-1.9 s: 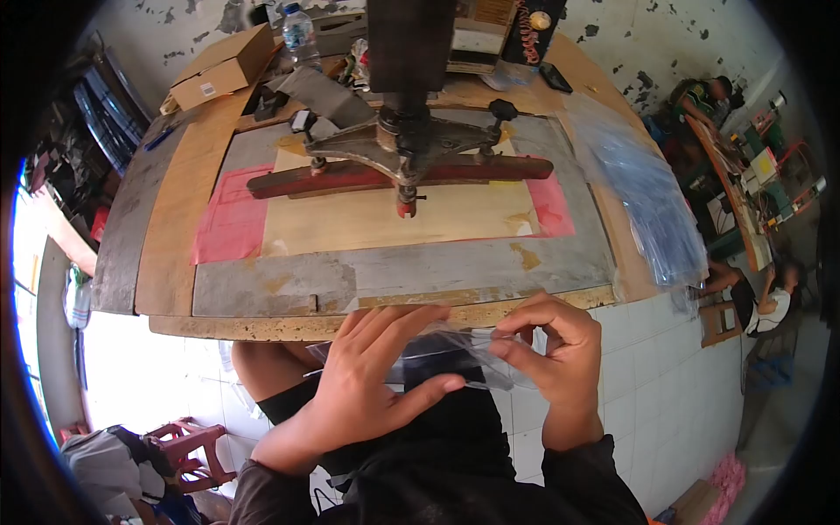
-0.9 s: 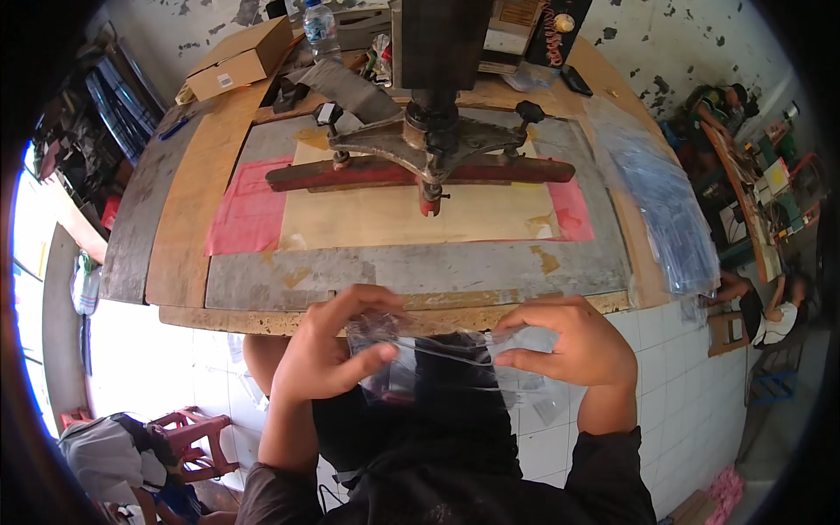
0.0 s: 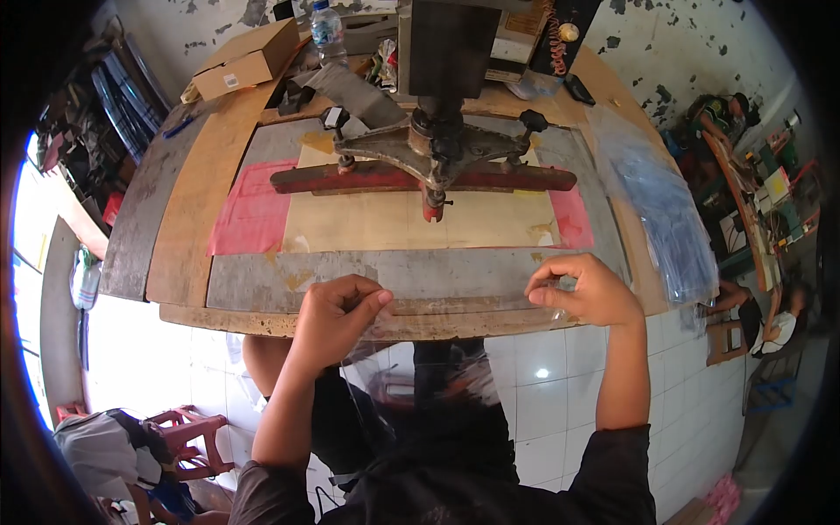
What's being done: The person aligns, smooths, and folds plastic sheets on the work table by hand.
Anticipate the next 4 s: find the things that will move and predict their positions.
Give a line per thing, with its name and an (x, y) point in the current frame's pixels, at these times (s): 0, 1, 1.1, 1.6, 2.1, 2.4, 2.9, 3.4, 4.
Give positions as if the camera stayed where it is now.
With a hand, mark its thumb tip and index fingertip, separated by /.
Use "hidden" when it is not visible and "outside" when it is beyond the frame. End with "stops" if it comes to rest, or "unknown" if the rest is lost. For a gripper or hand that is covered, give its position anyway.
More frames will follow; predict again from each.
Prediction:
clear plastic sheet: (449, 348) (454, 321) (452, 319) (456, 308) (445, 307) (452, 305) (448, 309) (468, 355) (453, 451)
left hand: (386, 295)/(382, 300) (442, 284)/(428, 284) (442, 283)/(432, 280) (441, 329)/(445, 291) (441, 338)/(444, 288) (440, 339)/(444, 288) (389, 302)/(395, 275) (392, 364)/(377, 348) outside/(422, 376)
right hand: (529, 301)/(533, 297) (519, 285)/(521, 278) (515, 287)/(520, 276) (513, 307)/(517, 285) (457, 330)/(463, 284) (460, 330)/(469, 284) (460, 330)/(471, 286) (391, 438)/(404, 394) (442, 514)/(492, 387)

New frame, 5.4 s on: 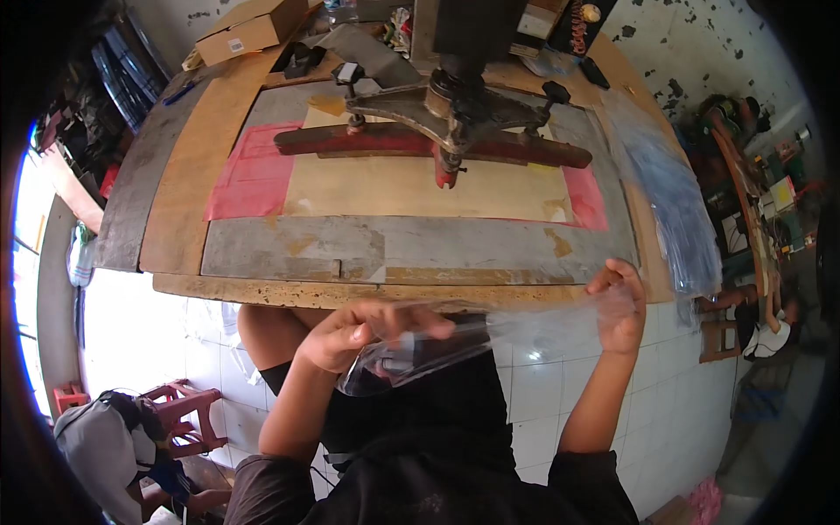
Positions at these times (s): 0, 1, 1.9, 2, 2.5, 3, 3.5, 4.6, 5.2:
clear plastic sheet: (479, 339) (466, 356) (486, 360) (498, 366) (506, 368) (498, 367) (497, 371) (485, 392) (430, 290)
left hand: (353, 334)/(389, 352) (412, 343)/(430, 351) (462, 357)/(461, 352) (484, 374)/(483, 365) (488, 371)/(500, 355) (483, 370)/(482, 353) (482, 369)/(481, 353) (374, 344)/(369, 320) (342, 236)/(331, 202)
right hand: (633, 302)/(603, 267) (540, 356)/(578, 315) (499, 412)/(523, 360) (491, 409)/(524, 350) (501, 371)/(512, 336) (503, 364)/(510, 344) (497, 365)/(507, 346) (649, 319)/(649, 311) (538, 221)/(535, 224)

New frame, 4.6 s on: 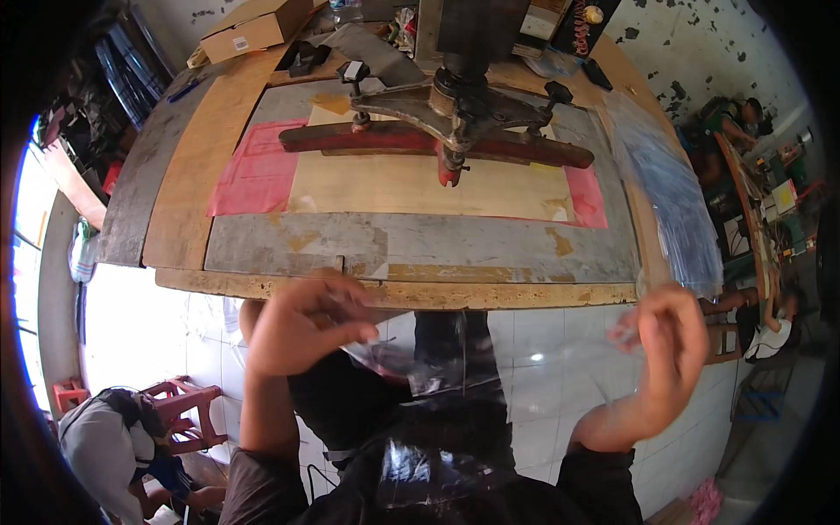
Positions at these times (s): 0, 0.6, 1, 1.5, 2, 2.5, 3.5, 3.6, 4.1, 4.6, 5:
clear plastic sheet: (486, 387) (432, 287) (430, 272) (435, 276) (433, 277) (438, 287) stops
left hand: (376, 339)/(372, 315) (345, 233)/(335, 199) (329, 227)/(326, 220) (332, 232)/(331, 214) (327, 231)/(324, 215) (332, 237)/(337, 225) (333, 235)/(331, 216) (335, 233)/(330, 209) (336, 234)/(345, 207) stops
right hand: (649, 316)/(649, 308) (540, 220)/(536, 223) (563, 311)/(533, 233) (544, 293)/(536, 245) (551, 242)/(537, 255) (547, 237)/(550, 249) (540, 241)/(534, 245) (538, 240)/(533, 243) (534, 244)/(537, 247) (534, 250)/(548, 250) (534, 252)/(549, 250)

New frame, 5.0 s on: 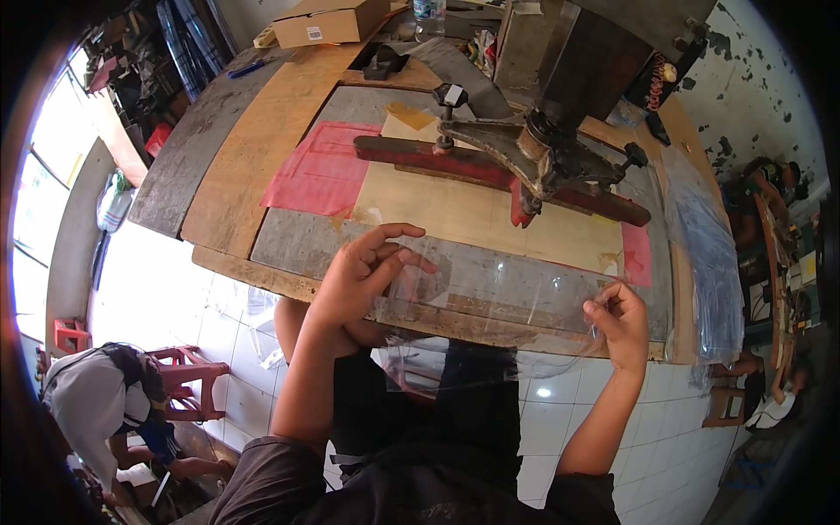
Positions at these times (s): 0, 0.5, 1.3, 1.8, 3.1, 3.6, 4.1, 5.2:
clear plastic sheet: (490, 324) (491, 316) (481, 341) (476, 345) (482, 353) (485, 352) (486, 359) (488, 350)
right hand: (587, 303)/(599, 303) (590, 316)/(601, 297) (589, 328)/(594, 310) (590, 323)/(587, 305) (601, 327)/(606, 320) (606, 318)/(610, 310) (613, 311)/(611, 304) (613, 303)/(610, 299)

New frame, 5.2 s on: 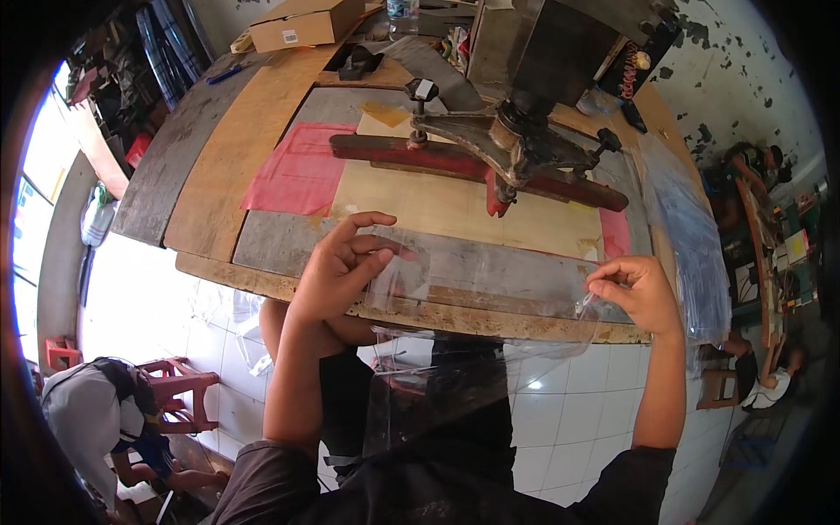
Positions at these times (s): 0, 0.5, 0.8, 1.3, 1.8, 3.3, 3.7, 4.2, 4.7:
clear plastic sheet: (470, 339) (471, 340) (473, 339) (477, 332) (474, 317) (478, 314) (480, 293) (488, 294) (501, 276)
left hand: (386, 255)/(391, 219) (385, 253)/(387, 221) (385, 252)/(388, 220) (388, 250)/(387, 216) (398, 215)/(395, 177) (385, 219)/(410, 202) (406, 222)/(414, 200) (418, 248)/(409, 199) (427, 231)/(409, 191)
right hand: (594, 286)/(590, 283) (597, 283)/(592, 279) (596, 283)/(592, 274) (600, 276)/(608, 270) (568, 229)/(572, 225) (558, 262)/(565, 236) (552, 269)/(563, 250) (559, 259)/(566, 240) (564, 243)/(573, 223)

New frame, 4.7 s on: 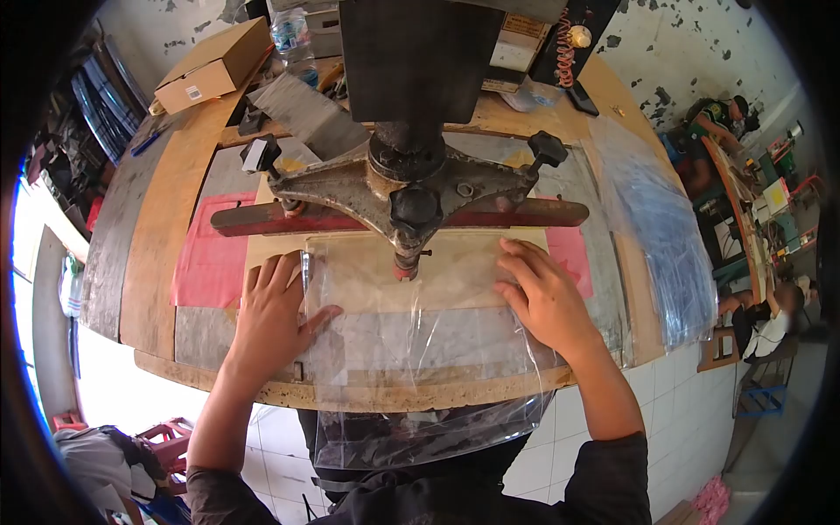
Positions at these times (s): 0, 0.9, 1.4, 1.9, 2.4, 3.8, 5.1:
clear plastic sheet: (423, 348) (405, 345) (402, 343) (409, 345) (415, 349) (423, 354) (425, 358)
left hand: (333, 309)/(306, 267) (333, 312)/(307, 274) (331, 309)/(305, 277) (329, 311)/(307, 272) (330, 308)/(312, 266) (292, 341)/(296, 322) (296, 344)/(296, 335)
right hand: (499, 288)/(508, 264) (496, 288)/(500, 262) (502, 289)/(501, 262) (502, 287)/(503, 261) (497, 286)/(506, 260) (558, 316)/(562, 306) (572, 327)/(573, 338)

